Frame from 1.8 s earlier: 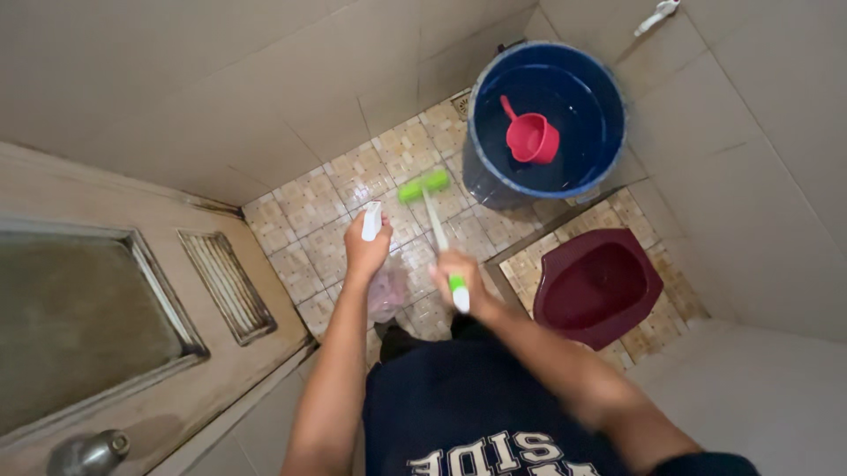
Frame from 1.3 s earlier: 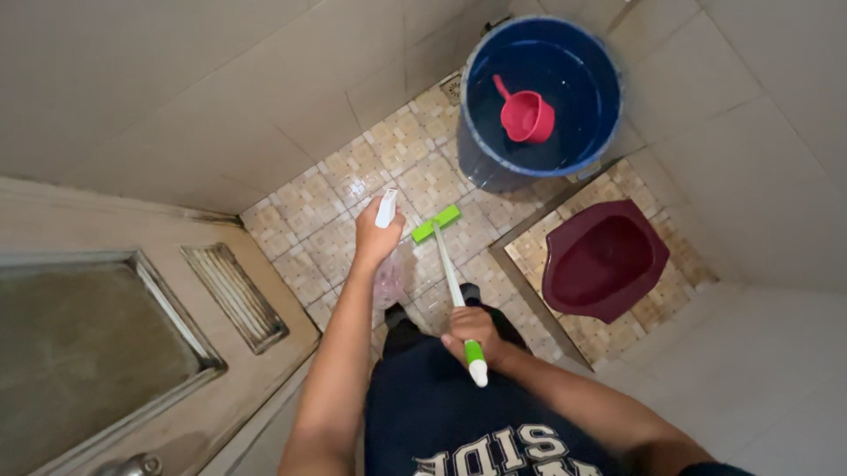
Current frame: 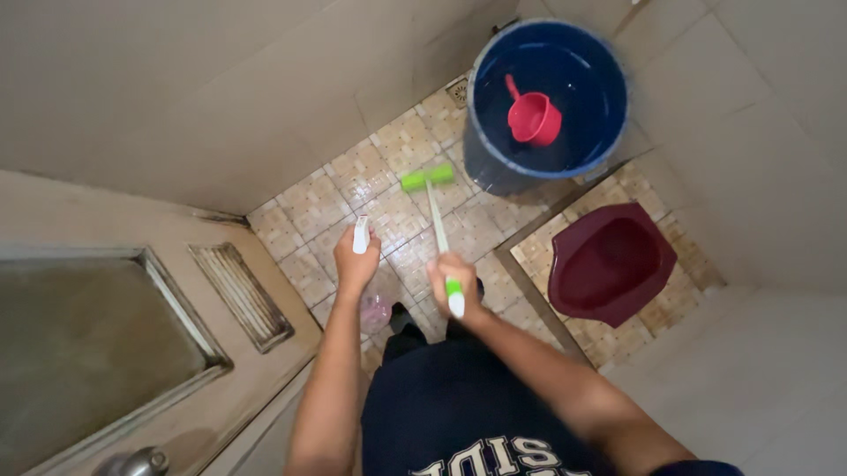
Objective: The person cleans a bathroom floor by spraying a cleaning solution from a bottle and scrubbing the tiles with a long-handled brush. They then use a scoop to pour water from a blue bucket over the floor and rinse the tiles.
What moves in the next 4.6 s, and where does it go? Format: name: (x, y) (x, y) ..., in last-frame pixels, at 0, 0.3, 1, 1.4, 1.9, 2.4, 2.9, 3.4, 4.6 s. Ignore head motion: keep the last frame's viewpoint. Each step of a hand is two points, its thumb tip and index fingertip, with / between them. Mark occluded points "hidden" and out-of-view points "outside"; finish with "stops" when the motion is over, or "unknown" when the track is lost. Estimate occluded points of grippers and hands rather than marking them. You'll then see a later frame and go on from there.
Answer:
clear spray bottle with white trigger: (376, 291) (407, 267) (365, 210) (333, 181) (342, 156) (367, 127) (367, 120) (341, 91) (317, 91)
green and white long-handled brush: (439, 231) (469, 233) (413, 179) (382, 163) (409, 131) (412, 119) (398, 107) (375, 68) (369, 77)
left hand: (374, 235)/(370, 230) (404, 213)/(401, 208) (377, 160)/(376, 156) (357, 134)/(359, 128) (372, 106)/(373, 102) (399, 84)/(399, 81) (407, 76)/(405, 74) (380, 55)/(379, 52) (360, 60)/(364, 57)
right hand: (432, 265)/(445, 284) (467, 270)/(484, 285) (401, 205)/(411, 223) (357, 197)/(373, 218) (407, 153)/(407, 170) (375, 155)/(396, 168) (372, 128)/(390, 151) (337, 86)/(356, 109) (340, 109)/(344, 117)

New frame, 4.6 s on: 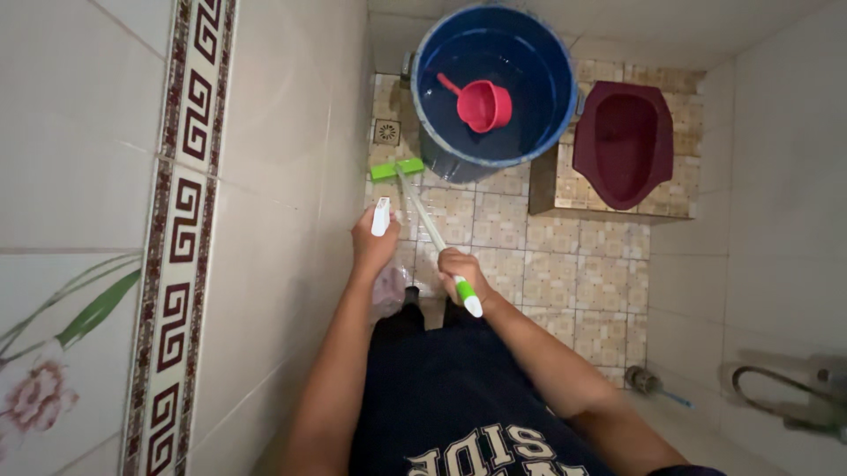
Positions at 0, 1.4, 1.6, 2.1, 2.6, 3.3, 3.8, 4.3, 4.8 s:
clear spray bottle with white trigger: (389, 275) (384, 275) (389, 268) (392, 263) (403, 232) (381, 245) (394, 245) (395, 251) (389, 257)
green and white long-handled brush: (430, 229) (430, 211) (437, 184) (434, 174) (433, 224) (421, 225) (424, 206) (428, 158) (432, 237)
left hand: (394, 220)/(391, 214) (384, 219)/(381, 216) (387, 213)/(383, 207) (384, 201)/(381, 195) (398, 168)/(394, 167) (380, 191)/(373, 184) (392, 186)/(387, 180) (393, 195)/(389, 188) (390, 202)/(384, 192)
right hand: (439, 274)/(448, 276) (449, 263)/(450, 251) (449, 227)/(446, 222) (443, 209)/(442, 210) (450, 277)/(448, 270) (436, 275)/(433, 272) (443, 257)/(445, 243) (440, 197)/(439, 196) (455, 291)/(450, 285)

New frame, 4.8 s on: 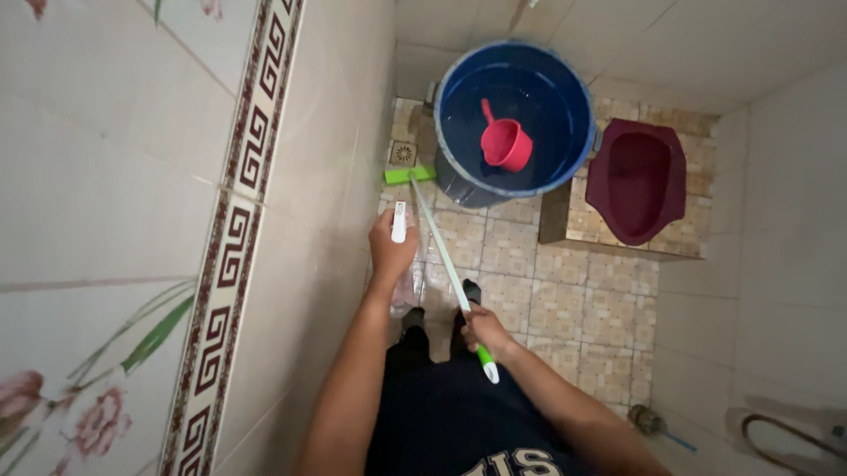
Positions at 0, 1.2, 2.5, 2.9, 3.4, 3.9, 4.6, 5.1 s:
clear spray bottle with white trigger: (405, 280) (400, 286) (431, 305) (443, 330) (458, 342) (482, 336) (473, 326) (491, 325)
green and white long-handled brush: (446, 262) (451, 180) (456, 282) (501, 308) (536, 326) (588, 339) (575, 344) (572, 345)
left hand: (410, 226)/(404, 216) (405, 232)/(401, 230) (438, 254)/(433, 239) (450, 280)/(447, 270) (470, 292)/(467, 281) (506, 292)/(505, 282) (519, 290)/(518, 283) (539, 287)/(537, 281)
right hand: (465, 317)/(461, 311) (460, 216)/(455, 219) (475, 337)/(470, 322) (523, 363)/(502, 337) (535, 354)/(545, 372) (575, 382)/(577, 400) (556, 385)/(560, 403) (551, 399)/(557, 421)

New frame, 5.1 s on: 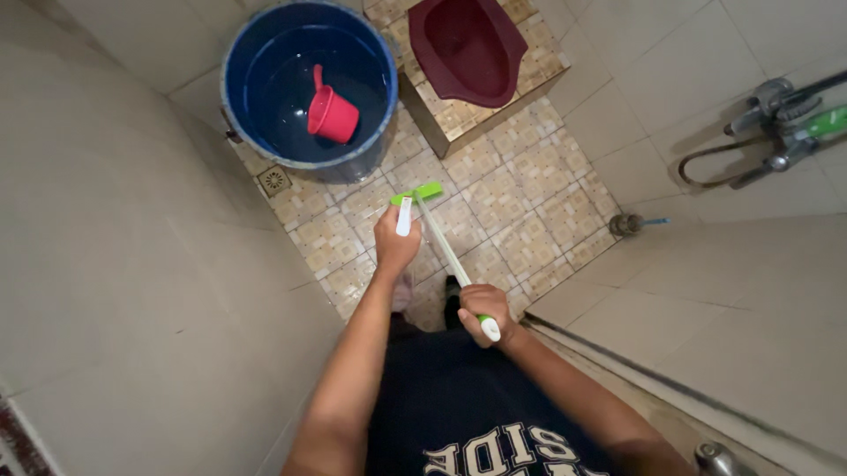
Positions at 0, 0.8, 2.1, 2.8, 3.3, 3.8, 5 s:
clear spray bottle with white trigger: (401, 279) (440, 273) (447, 246) (533, 239) (519, 235) (516, 246) (498, 253)
green and white long-handled brush: (447, 253) (459, 207) (481, 167) (585, 167) (572, 173) (537, 163) (520, 187)
left hand: (413, 220)/(409, 215) (430, 223)/(424, 217) (426, 195)/(419, 194) (498, 195)/(489, 193) (494, 198)/(482, 193) (488, 201)/(478, 198) (482, 203)/(474, 198)
right hand: (461, 308)/(478, 320) (472, 282)/(482, 276) (507, 257)/(511, 249) (629, 252)/(632, 242) (616, 264)/(618, 260) (562, 222)/(568, 214) (552, 242)/(566, 244)

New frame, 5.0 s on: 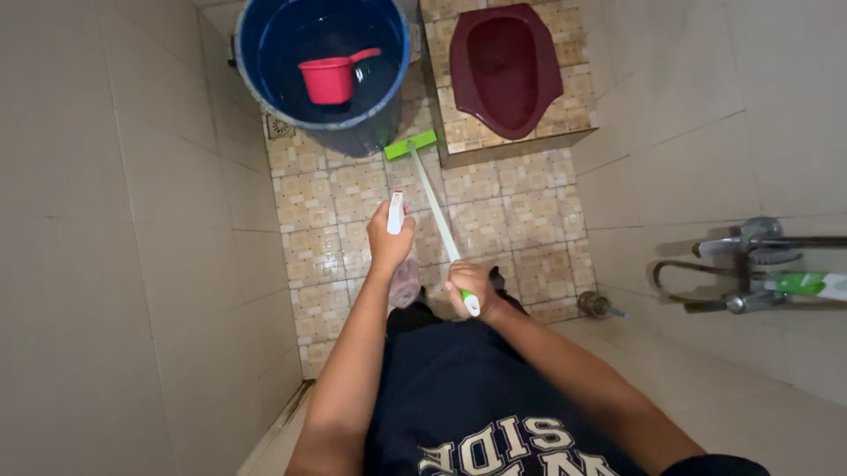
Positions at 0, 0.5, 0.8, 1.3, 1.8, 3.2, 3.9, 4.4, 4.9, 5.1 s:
clear spray bottle with white trigger: (404, 271) (393, 274) (393, 277) (433, 267) (458, 260) (372, 247) (392, 256) (415, 256) (437, 252) (446, 249)
green and white long-handled brush: (438, 216) (433, 239) (438, 221) (468, 222) (489, 215) (413, 222) (450, 245) (494, 249) (515, 240) (521, 228)
left hand: (408, 217)/(403, 209) (395, 220)/(392, 212) (393, 222)/(388, 213) (424, 213)/(418, 209) (444, 209)/(439, 205) (396, 200)/(397, 192) (424, 213)/(426, 205) (451, 216)/(454, 207) (470, 210)/(469, 203) (481, 205)/(483, 193)
right hand: (447, 282)/(459, 289) (440, 290)/(455, 303) (447, 272)/(461, 283) (483, 271)/(503, 280) (500, 253)/(521, 263) (398, 278)/(409, 297) (417, 295)/(421, 314) (474, 292)/(475, 308) (502, 267)/(499, 278) (509, 247)/(507, 257)

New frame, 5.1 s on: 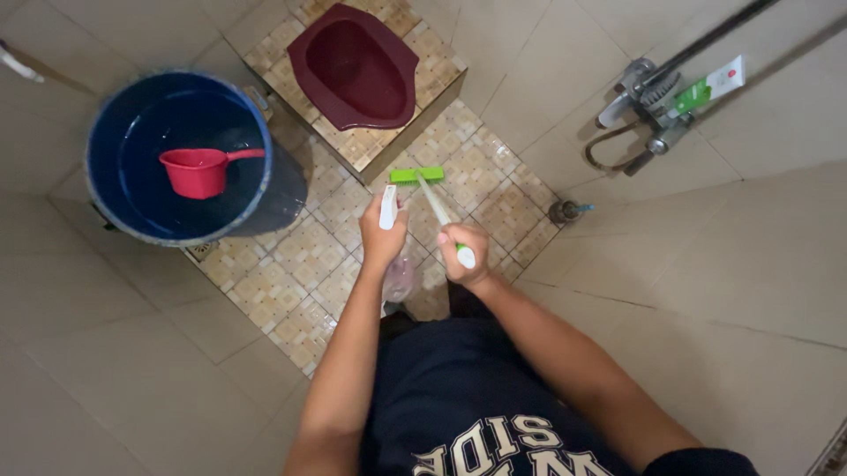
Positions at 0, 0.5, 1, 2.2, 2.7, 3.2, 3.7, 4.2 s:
clear spray bottle with white trigger: (398, 267) (370, 283) (340, 291) (358, 220) (369, 208) (374, 214) (379, 212) (382, 197)
green and white long-handled brush: (441, 213) (419, 235) (367, 297) (341, 138) (326, 109) (346, 143) (351, 102) (335, 88)
left hand: (402, 211)/(397, 199) (378, 222)/(372, 204) (333, 224)/(330, 216) (326, 162)/(317, 152) (329, 152)/(323, 146) (334, 162)/(327, 156) (342, 157)/(327, 147) (355, 143)/(342, 134)
right hand: (442, 235)/(446, 244) (416, 268)/(424, 277) (405, 353)/(429, 370) (389, 212)/(412, 204) (373, 189)/(390, 174) (412, 219)/(421, 209) (402, 152)/(426, 143) (386, 139)/(402, 136)

